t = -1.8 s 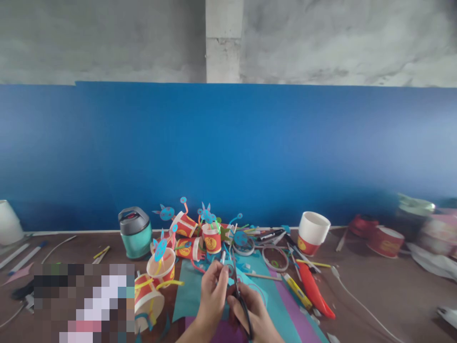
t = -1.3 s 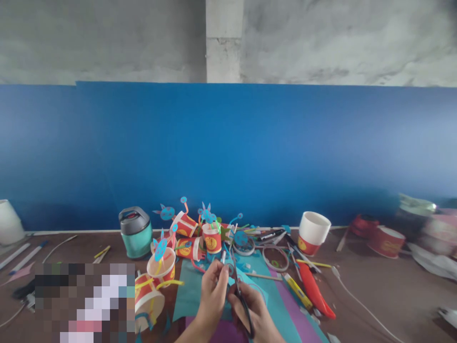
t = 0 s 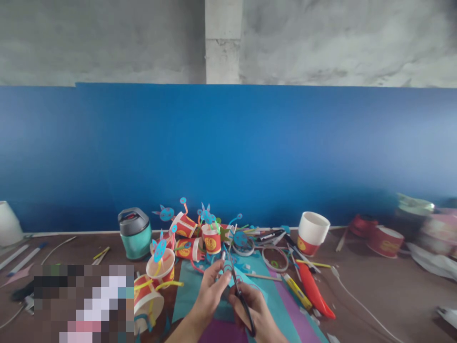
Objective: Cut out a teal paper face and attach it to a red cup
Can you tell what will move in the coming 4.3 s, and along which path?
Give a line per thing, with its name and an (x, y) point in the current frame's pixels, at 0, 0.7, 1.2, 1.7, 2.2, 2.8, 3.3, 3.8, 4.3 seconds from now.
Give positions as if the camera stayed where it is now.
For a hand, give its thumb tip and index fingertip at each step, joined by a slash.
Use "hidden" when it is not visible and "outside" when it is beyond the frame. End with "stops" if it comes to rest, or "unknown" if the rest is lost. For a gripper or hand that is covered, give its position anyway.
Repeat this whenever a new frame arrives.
left hand: (233, 270)/(234, 276) (232, 269)/(230, 277) (228, 267)/(228, 275) (230, 268)/(228, 277) (227, 266)/(227, 274) stops

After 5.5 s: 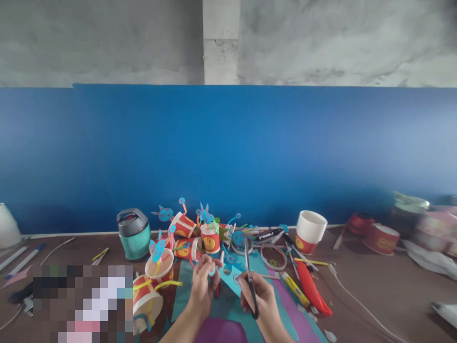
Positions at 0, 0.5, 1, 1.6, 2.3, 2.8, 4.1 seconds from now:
black-handled scissors: (249, 278) (256, 276) (247, 286) (229, 302) (230, 303) (237, 291) (229, 312)
teal paper with drawn face: (233, 278) (242, 287) (246, 301) (229, 268) (230, 281) (223, 305) (224, 298)
left hand: (216, 260)/(212, 268) (233, 287)/(229, 272) unknown
right hand: (238, 278)/(238, 284) (245, 274)/(244, 278) (236, 289)/(235, 291) (219, 313)/(219, 308) (217, 311)/(224, 317) (225, 296)/(227, 299) (221, 324)/(225, 331)

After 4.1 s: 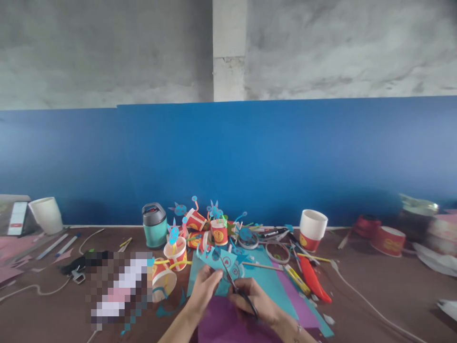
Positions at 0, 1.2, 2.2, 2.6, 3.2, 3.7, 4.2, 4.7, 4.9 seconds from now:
black-handled scissors: (236, 289) (237, 299) (250, 273) (242, 278) (238, 281) stops
teal paper with drawn face: (231, 267) (233, 277) (233, 277) (233, 277) hidden hidden hidden hidden hidden
small teal paper piece with drawn circle: hidden (208, 264) (231, 271) (224, 260) stops
left hand: (225, 267)/(225, 271) (213, 258)/(211, 260) (236, 279)/(233, 282) (225, 264)/(226, 269) (231, 269)/(230, 274) (230, 268)/(229, 273) (230, 269)/(230, 276) (229, 268)/(230, 270) (232, 264)/(231, 266)
right hand: (228, 296)/(232, 304) (237, 311)/(232, 310) (238, 273)/(240, 265) (231, 282)/(230, 276) (228, 288)/(230, 290) (226, 284)/(233, 291) stops

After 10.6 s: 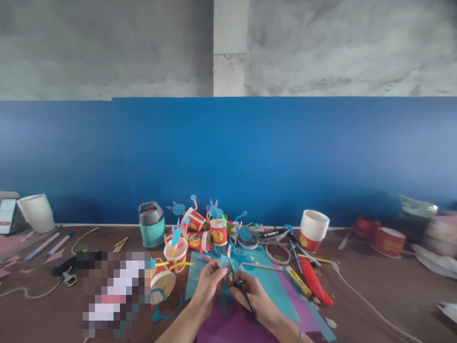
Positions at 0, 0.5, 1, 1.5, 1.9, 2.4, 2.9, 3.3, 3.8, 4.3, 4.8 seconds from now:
right hand: (226, 291)/(232, 289) (225, 292)/(232, 289) (225, 291)/(232, 290) (226, 290)/(231, 289) (226, 292)/(233, 291) (226, 292)/(231, 290) (226, 290)/(233, 290) (226, 293)/(233, 291) (228, 292)/(233, 292) (228, 291)/(230, 270) (228, 293)/(228, 275)

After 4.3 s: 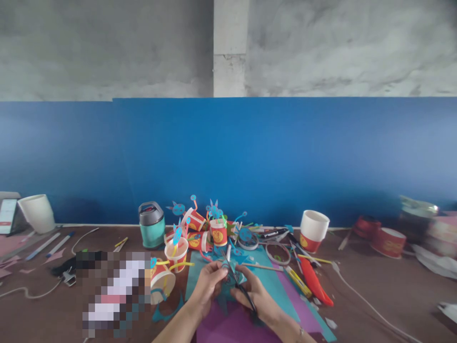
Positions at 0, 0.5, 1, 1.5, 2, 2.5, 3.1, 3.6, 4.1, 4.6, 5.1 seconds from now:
black-handled scissors: (237, 283) (237, 283) (237, 283) (237, 283) (237, 283) (236, 283) (237, 283) (237, 283) (237, 283) (237, 283) (248, 279)
left hand: (229, 267)/(222, 275) (228, 265)/(223, 273) (228, 265)/(224, 273) (228, 265)/(222, 274) (229, 267)/(223, 275) (228, 265)/(223, 271) (228, 265)/(222, 272) (229, 267)/(223, 273) (230, 267)/(224, 272) (229, 267)/(222, 273) (223, 266)/(222, 263)
right hand: (228, 291)/(230, 270) (228, 293)/(228, 275) (227, 289)/(229, 275) (227, 290)/(230, 276) (227, 291)/(229, 277) (227, 293)/(228, 278) (228, 291)/(227, 278) (227, 290)/(228, 278) (227, 291)/(228, 282) (227, 292)/(228, 279) (236, 272)/(237, 269)

